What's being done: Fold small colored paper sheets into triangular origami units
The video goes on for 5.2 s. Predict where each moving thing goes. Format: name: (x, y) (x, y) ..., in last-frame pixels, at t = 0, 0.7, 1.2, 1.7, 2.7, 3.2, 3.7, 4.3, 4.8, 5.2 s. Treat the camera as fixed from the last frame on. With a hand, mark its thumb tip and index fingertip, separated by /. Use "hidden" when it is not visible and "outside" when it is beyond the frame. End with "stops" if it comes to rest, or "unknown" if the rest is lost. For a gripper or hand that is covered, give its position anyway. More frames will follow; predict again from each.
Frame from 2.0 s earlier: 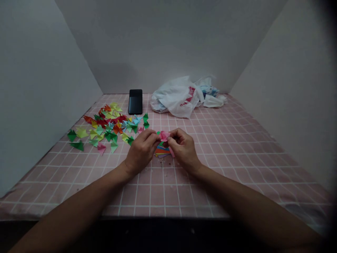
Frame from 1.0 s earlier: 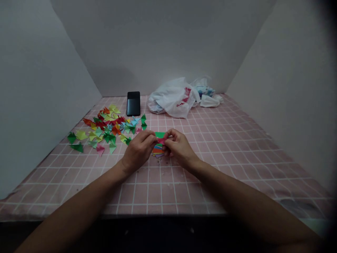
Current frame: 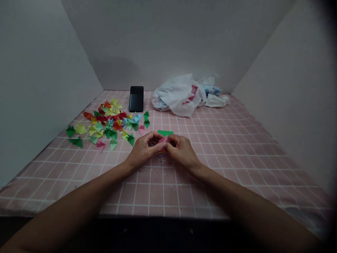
pink folded origami paper: (163, 141) (154, 157) (153, 157) (163, 134) (159, 136) (161, 137) (161, 138) (162, 145) stops
left hand: (166, 143)/(164, 141) (162, 141)/(159, 138) (158, 139)/(158, 137) (163, 138)/(164, 138) (159, 135)/(156, 136) (163, 137)/(158, 137) (166, 142)/(160, 138) (165, 140)/(160, 141) (165, 140)/(161, 138) (165, 141)/(162, 142)
right hand: (164, 142)/(169, 149) (160, 141)/(163, 148) (154, 160)/(158, 166) (163, 139)/(157, 140) (167, 137)/(163, 133) (161, 138)/(165, 138) (162, 137)/(164, 137) (162, 140)/(164, 142) stops

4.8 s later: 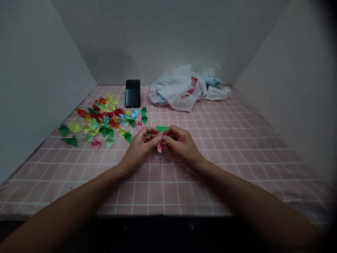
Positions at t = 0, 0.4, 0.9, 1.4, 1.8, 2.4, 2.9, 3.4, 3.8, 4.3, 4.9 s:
pink folded origami paper: (160, 143) (159, 144) (159, 145) (161, 146) (161, 146) (160, 146) (160, 146) (159, 145) (160, 148) (162, 138) (156, 133)
left hand: (164, 137)/(159, 134) (163, 137)/(160, 139) (163, 136)/(161, 139) (166, 139)/(160, 142) (164, 138)/(160, 141) (164, 138)/(160, 141) (163, 137)/(160, 142) (164, 138)/(160, 142) (163, 141)/(161, 145) (158, 131)/(158, 132) (160, 136)/(157, 130)
right hand: (160, 137)/(163, 139) (159, 138)/(163, 141) (161, 137)/(163, 139) (161, 136)/(164, 140) (162, 137)/(164, 139) (162, 137)/(164, 140) (162, 137)/(164, 140) (161, 137)/(164, 140) (162, 137)/(167, 144) (167, 129)/(171, 136) (165, 131)/(168, 138)

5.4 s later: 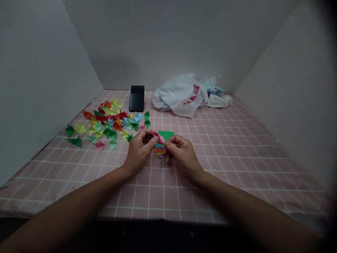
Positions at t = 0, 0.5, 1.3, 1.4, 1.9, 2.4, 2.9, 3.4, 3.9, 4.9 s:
pink folded origami paper: (160, 138) (159, 140) (160, 140) (160, 139) (160, 140) (160, 139) (159, 138) (164, 149) (165, 149) (161, 148)
left hand: (159, 137)/(158, 137) (157, 135)/(157, 136) (156, 135)/(156, 135) (157, 136)/(156, 135) (156, 136)/(156, 136) (155, 134)/(153, 137) (156, 134)/(156, 135) (163, 142)/(161, 143) stops

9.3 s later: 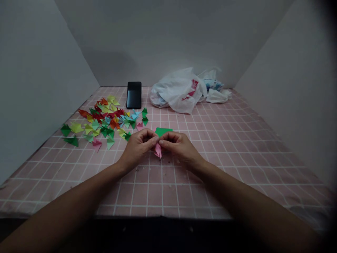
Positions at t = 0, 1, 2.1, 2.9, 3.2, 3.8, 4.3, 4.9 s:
right hand: (157, 142)/(160, 144) (158, 140)/(164, 144) (159, 141)/(164, 145) (159, 141)/(164, 145) (161, 137)/(165, 141) (161, 137)/(165, 142) (160, 139)/(164, 144) (159, 139)/(163, 143)

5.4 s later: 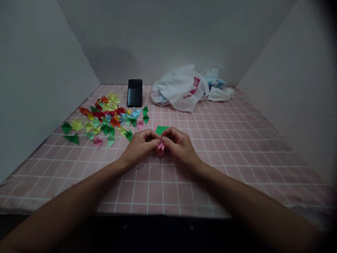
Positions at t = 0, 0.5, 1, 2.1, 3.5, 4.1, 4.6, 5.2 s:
pink folded origami paper: (161, 145) (162, 147) (163, 148) (166, 138) (164, 135) (153, 131) (159, 138) (160, 137)
left hand: (161, 141)/(159, 142) (161, 144)/(160, 145) (163, 145)/(160, 147) (161, 134)/(158, 130) (165, 140)/(161, 136) (155, 130)/(153, 133) (159, 131)/(158, 132) (161, 139)/(158, 136)
right hand: (160, 138)/(162, 139) (164, 134)/(165, 143) (163, 135)/(168, 144) (165, 131)/(168, 134) (162, 133)/(165, 141) (156, 147)/(159, 146) (159, 137)/(162, 138) (161, 139)/(165, 136)

